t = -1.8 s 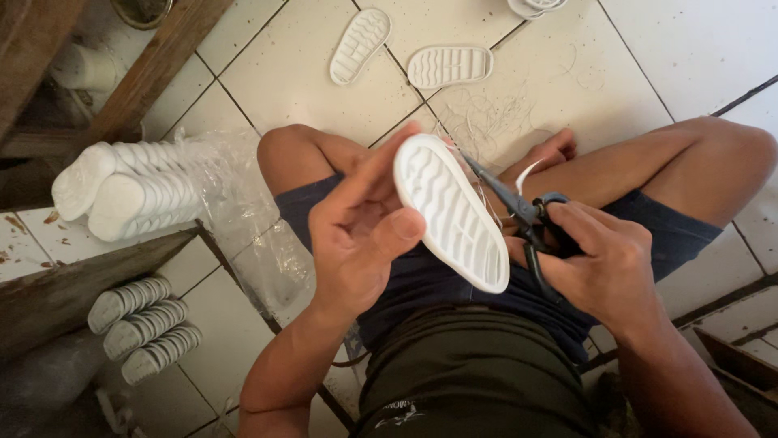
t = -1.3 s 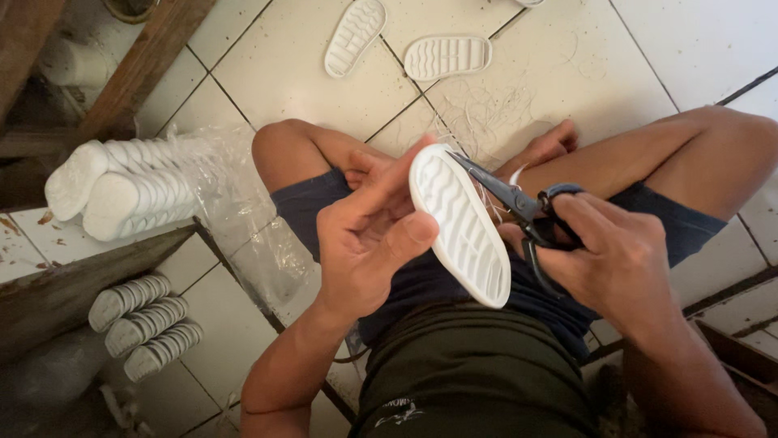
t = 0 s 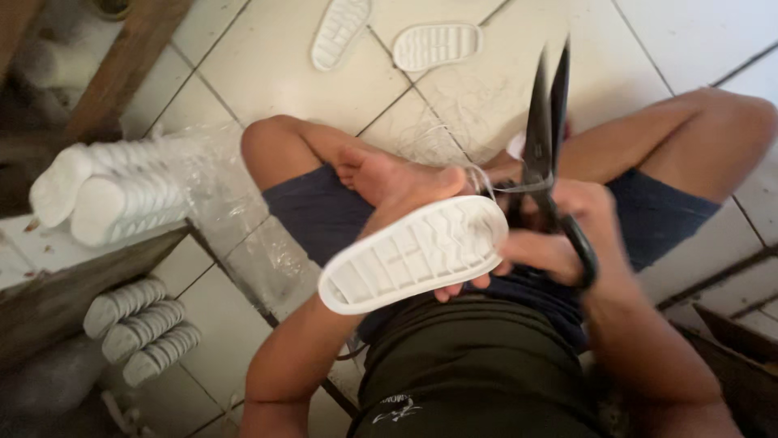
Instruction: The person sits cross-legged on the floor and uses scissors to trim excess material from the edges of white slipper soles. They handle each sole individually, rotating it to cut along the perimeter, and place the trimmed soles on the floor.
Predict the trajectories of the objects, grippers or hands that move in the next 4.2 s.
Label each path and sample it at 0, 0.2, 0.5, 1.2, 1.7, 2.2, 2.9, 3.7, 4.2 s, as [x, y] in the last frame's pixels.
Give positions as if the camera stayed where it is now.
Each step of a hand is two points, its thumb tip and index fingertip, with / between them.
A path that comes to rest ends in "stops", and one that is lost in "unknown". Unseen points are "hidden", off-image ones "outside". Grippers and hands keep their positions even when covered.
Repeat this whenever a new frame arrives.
black-handled scissors: [541, 185] [544, 139] [519, 206] [531, 204] [528, 207] [488, 211] [547, 187] [537, 153] [482, 207]
white slipper sole: [413, 253] [434, 240] [322, 206] [358, 223] [376, 209] [379, 224] [386, 185] [450, 172] [423, 147]
left hand: [438, 184]/[502, 242] [449, 197]/[522, 200] [378, 230]/[342, 136] [438, 258]/[401, 151] [434, 262]/[428, 204] [403, 289]/[435, 217] [409, 203]/[429, 173] [422, 187]/[407, 111] [443, 201]/[378, 131]
right hand: [500, 235]/[499, 211] [508, 193]/[495, 183] [495, 257]/[512, 211] [511, 235]/[568, 218] [514, 236]/[576, 219] [505, 235]/[516, 203] [518, 203]/[531, 198] [505, 195]/[493, 192] [462, 239]/[503, 219]

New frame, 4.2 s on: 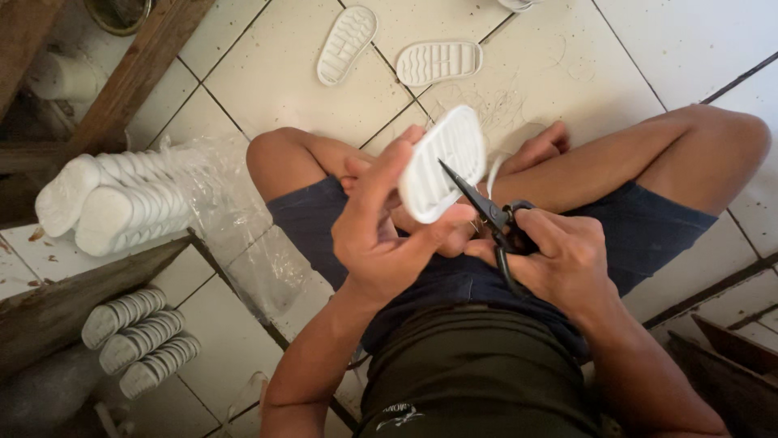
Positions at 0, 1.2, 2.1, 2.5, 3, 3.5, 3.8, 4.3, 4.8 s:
black-handled scissors: [495, 220] [517, 194] [557, 74] [552, 121] [512, 199] [482, 209] [505, 206] [519, 216] [504, 201]
white slipper sole: [442, 163] [456, 252] outside stops
white slipper sole: [439, 62] [439, 62] [441, 54] [467, 104] [454, 186] [451, 183] [424, 155] [413, 166] [430, 190]
left hand: [461, 215]/[401, 147] [481, 161]/[498, 158] [422, 78]/[410, 29] [442, 87]/[439, 92] [427, 173]/[449, 115] [454, 184]/[431, 126] [401, 159]/[370, 99] [353, 168]/[364, 94] [385, 189]/[391, 121]
right hand: [475, 252]/[516, 233] [518, 253]/[495, 240] [527, 79]/[526, 100] [522, 139]/[528, 135] [490, 218]/[504, 211] [472, 226]/[486, 211] [487, 241]/[502, 224] [503, 247]/[540, 226] [501, 227]/[523, 202]

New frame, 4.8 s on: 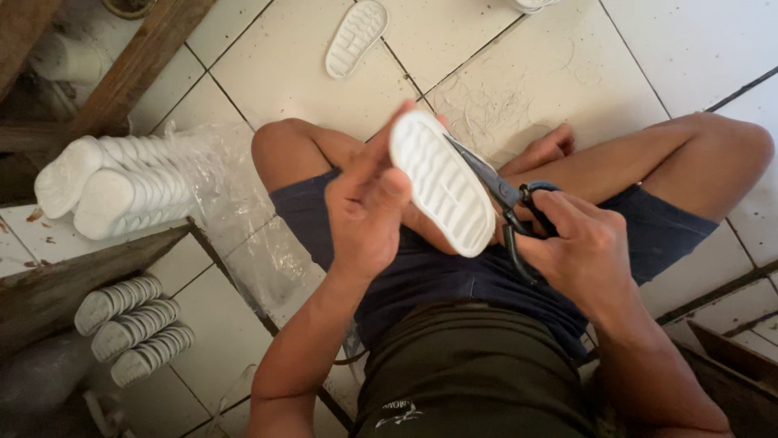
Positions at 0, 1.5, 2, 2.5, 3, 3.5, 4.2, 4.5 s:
black-handled scissors: [511, 200] [540, 201] [539, 200] [539, 201] [540, 202] [554, 179] [546, 214] [551, 212]
white slipper sole: [442, 183] [460, 200] [462, 222] [440, 228] [421, 238] [425, 228] [380, 202] [399, 204]
left hand: [397, 180]/[404, 114] [408, 179]/[433, 124] [419, 197]/[452, 156] [411, 192]/[461, 205] [419, 171]/[471, 206] [496, 160]/[532, 233] [452, 249]/[402, 135] [471, 256]/[426, 138]
right hand: [506, 226]/[530, 201] [524, 232]/[568, 208] [525, 229]/[575, 217] [527, 232]/[578, 213] [523, 238]/[572, 215] [516, 223]/[512, 203] [518, 251]/[572, 213] [527, 242]/[585, 235]

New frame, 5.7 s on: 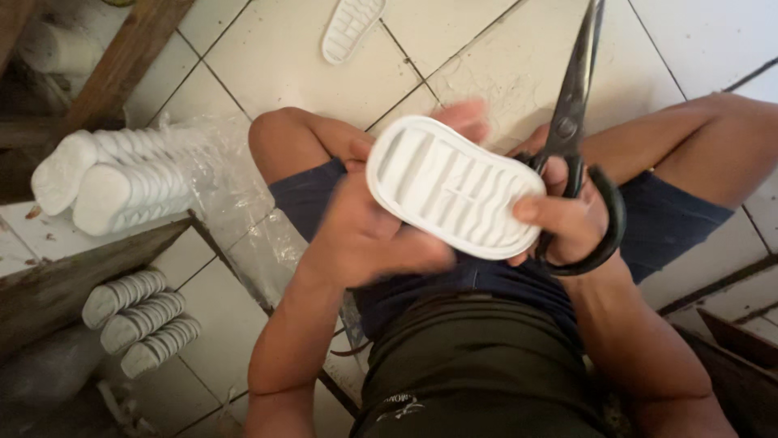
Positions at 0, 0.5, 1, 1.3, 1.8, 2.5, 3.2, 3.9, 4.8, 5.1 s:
black-handled scissors: [564, 148] [539, 213] [530, 202] [526, 201] [533, 203] [553, 146] [520, 220] [509, 210] [518, 212] [507, 212]
white slipper sole: [455, 187] [428, 173] [482, 199] [469, 231] [422, 279] [442, 234] [389, 260] [379, 245] [379, 178] [406, 189]
left hand: [448, 257]/[454, 125] [350, 169]/[368, 93] [425, 202]/[417, 132] [410, 203]/[419, 151] [410, 197]/[439, 194] [506, 258]/[491, 171] [432, 201]/[414, 137] [449, 215]/[422, 146] [437, 240]/[401, 157] [446, 265]/[424, 168]
right hand: [518, 209]/[511, 181] [515, 256]/[556, 200] [532, 227]/[556, 197] [536, 226]/[556, 198] [541, 219]/[571, 200] [527, 173]/[524, 189] [500, 257]/[550, 228] [492, 238]/[533, 216] [503, 244]/[547, 221] [494, 240]/[541, 219]

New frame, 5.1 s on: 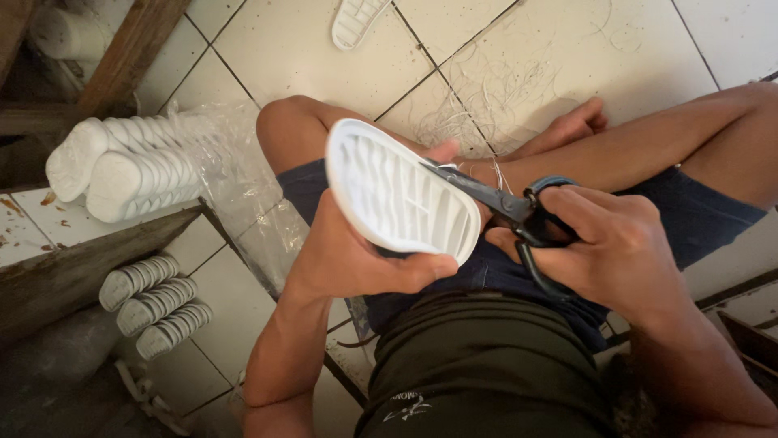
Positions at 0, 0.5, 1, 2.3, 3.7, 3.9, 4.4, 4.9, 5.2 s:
black-handled scissors: [515, 213] [530, 197] [566, 170] [536, 147] [519, 178] [522, 175] [529, 182] [536, 191] [562, 183]
white slipper sole: [402, 195] [387, 165] [478, 167] outside stops
white slipper sole: [360, 16] [360, 16] [360, 16] [376, 25] [445, 225] [445, 230] [431, 258] [402, 276] [355, 218]
left hand: [447, 270]/[426, 167] [429, 207]/[439, 153] [434, 129]/[443, 137] [342, 13]/outside [408, 187]/[402, 116] [401, 183]/[406, 119] [387, 174]/[422, 137] [401, 168]/[448, 203] [414, 151]/[449, 206]
right hand: [500, 242]/[551, 221] [504, 218]/[531, 199] [515, 206]/[516, 201] [515, 164]/[521, 160] [528, 204]/[549, 186] [539, 200]/[561, 197] [536, 204]/[568, 202] [529, 229]/[572, 196] [524, 219]/[539, 198]

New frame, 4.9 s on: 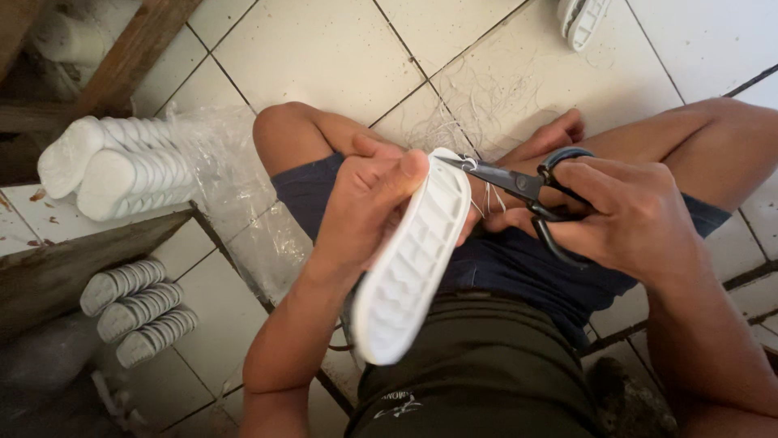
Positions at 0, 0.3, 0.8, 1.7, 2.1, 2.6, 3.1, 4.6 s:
black-handled scissors: [530, 191] [555, 182] [534, 155] [527, 197] [524, 198] [522, 198] [510, 188] [523, 179]
white slipper sole: [415, 255] [362, 213] [405, 182] [365, 154] [376, 141] [392, 144] [434, 193] [459, 193]
left hand: [410, 161]/[452, 196] [417, 154]/[449, 206] [472, 225]/[444, 137] [433, 223]/[365, 108] [431, 217]/[391, 112] [444, 220]/[415, 118] [442, 273]/[459, 186] [422, 185]/[428, 123]
right hand: [524, 226]/[563, 195] [520, 215]/[533, 196] [515, 192]/[513, 202] [510, 239]/[560, 210] [502, 236]/[549, 203] [505, 232]/[548, 208] [507, 213]/[539, 190] [520, 205]/[555, 189]

